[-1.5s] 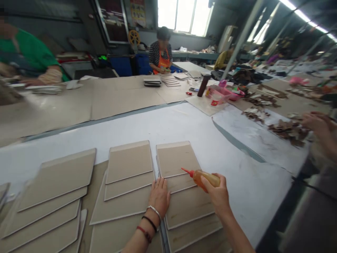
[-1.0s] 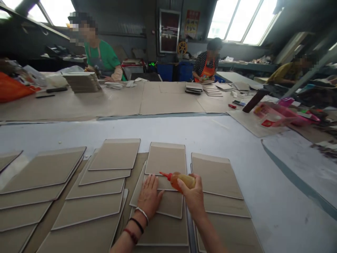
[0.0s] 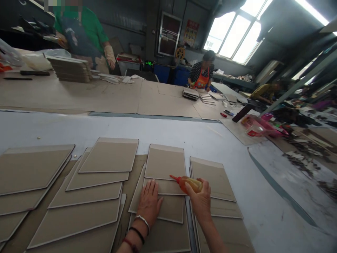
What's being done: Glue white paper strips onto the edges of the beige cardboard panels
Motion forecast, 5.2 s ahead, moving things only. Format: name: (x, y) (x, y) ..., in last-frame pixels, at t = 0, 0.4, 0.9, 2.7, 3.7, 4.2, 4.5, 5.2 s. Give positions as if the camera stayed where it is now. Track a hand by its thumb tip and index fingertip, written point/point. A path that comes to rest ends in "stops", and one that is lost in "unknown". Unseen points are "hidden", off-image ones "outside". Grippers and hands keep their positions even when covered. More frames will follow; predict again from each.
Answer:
amber glue squeeze bottle with red nozzle: (189, 185) (203, 189) (179, 194) hidden (163, 224) (185, 233) (197, 238) outside
left hand: (158, 197)/(158, 184) (158, 196)/(158, 184) (156, 212)/(155, 197) (146, 224)/(147, 208) (133, 231)/(135, 214) (134, 231)/(135, 214) (134, 231)/(135, 214) (126, 251)/(129, 229)
right hand: (188, 183)/(197, 179) (202, 186)/(212, 184) (180, 191)/(188, 187) unknown

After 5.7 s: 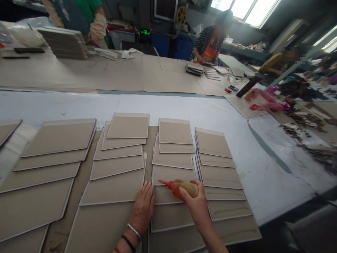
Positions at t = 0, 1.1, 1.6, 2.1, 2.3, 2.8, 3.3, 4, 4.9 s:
amber glue squeeze bottle with red nozzle: (182, 189) hidden (218, 196) (187, 193) (187, 200) (183, 211) (199, 215) (202, 217) (209, 222)
left hand: (152, 197)/(155, 185) (153, 198)/(155, 185) (153, 199)/(155, 186) (154, 198)/(156, 185) (151, 204)/(155, 192) (150, 217)/(155, 205) stops

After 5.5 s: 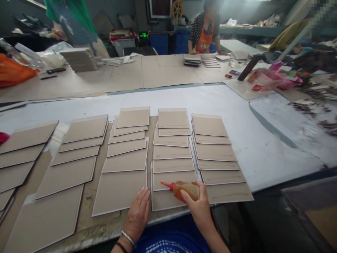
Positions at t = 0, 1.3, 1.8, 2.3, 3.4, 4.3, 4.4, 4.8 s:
amber glue squeeze bottle with red nozzle: (184, 190) (195, 199) (211, 200) (178, 215) (211, 227) (159, 219) (151, 214) (138, 204)
left hand: (148, 204)/(152, 191) (146, 199)/(154, 190) (148, 200)/(154, 190) (144, 205)/(153, 196) (144, 210)/(153, 203) (107, 213)/(112, 201) (101, 216)/(105, 202) (93, 233)/(97, 217)
right hand: (185, 192)/(193, 183) (194, 199)/(207, 197) (209, 199)/(223, 199) (176, 216)/(189, 210) (210, 227)/(225, 228) (154, 216)/(170, 207) (149, 212)/(163, 203) (136, 201)/(149, 193)

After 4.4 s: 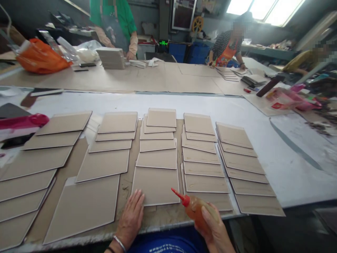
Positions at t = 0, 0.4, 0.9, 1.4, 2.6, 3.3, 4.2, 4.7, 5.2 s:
amber glue squeeze bottle with red nozzle: (200, 212) (184, 200) (157, 218) (147, 225) (175, 228) (151, 177) (174, 177) (176, 179) (157, 160)
left hand: (140, 208)/(145, 194) (134, 223)/(138, 208) (119, 214)/(131, 205) (119, 212)/(133, 205) (121, 212)/(132, 205) (130, 177)/(139, 169) (131, 176)/(139, 169) (132, 176)/(140, 168) (133, 166)/(140, 159)
right hand: (203, 209)/(206, 204) (188, 198)/(190, 192) (155, 218)/(169, 210) (145, 226)/(160, 221) (173, 227)/(188, 228) (149, 175)/(162, 173) (172, 175)/(184, 175) (175, 176)/(187, 178) (156, 159)/(166, 158)

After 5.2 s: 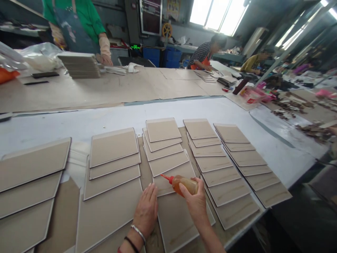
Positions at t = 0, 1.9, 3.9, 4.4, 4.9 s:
amber glue squeeze bottle with red nozzle: (184, 185) hidden (181, 151) (187, 151) (182, 149)
left hand: (153, 200)/(158, 188) (152, 179)/(156, 171) (151, 164)/(154, 162) (158, 140)/(157, 135) (148, 143)/(150, 140)

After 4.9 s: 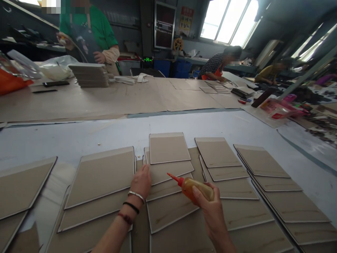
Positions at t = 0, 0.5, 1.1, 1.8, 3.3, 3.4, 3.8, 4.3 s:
amber glue squeeze bottle with red nozzle: (196, 191) (177, 186) (198, 181) (202, 183) (184, 163) (186, 163) (202, 164) (194, 169)
left hand: (149, 172)/(152, 166) (144, 195)/(153, 183) (144, 195)/(152, 184) (145, 193)/(152, 184) (145, 172)/(153, 163) stops
right hand: (195, 188)/(204, 183) (177, 185)/(186, 177) (197, 180)/(207, 175) (202, 179)/(211, 176) (183, 161)/(192, 157) (184, 161)/(193, 157) (201, 161)/(210, 158) (195, 166)/(199, 164)

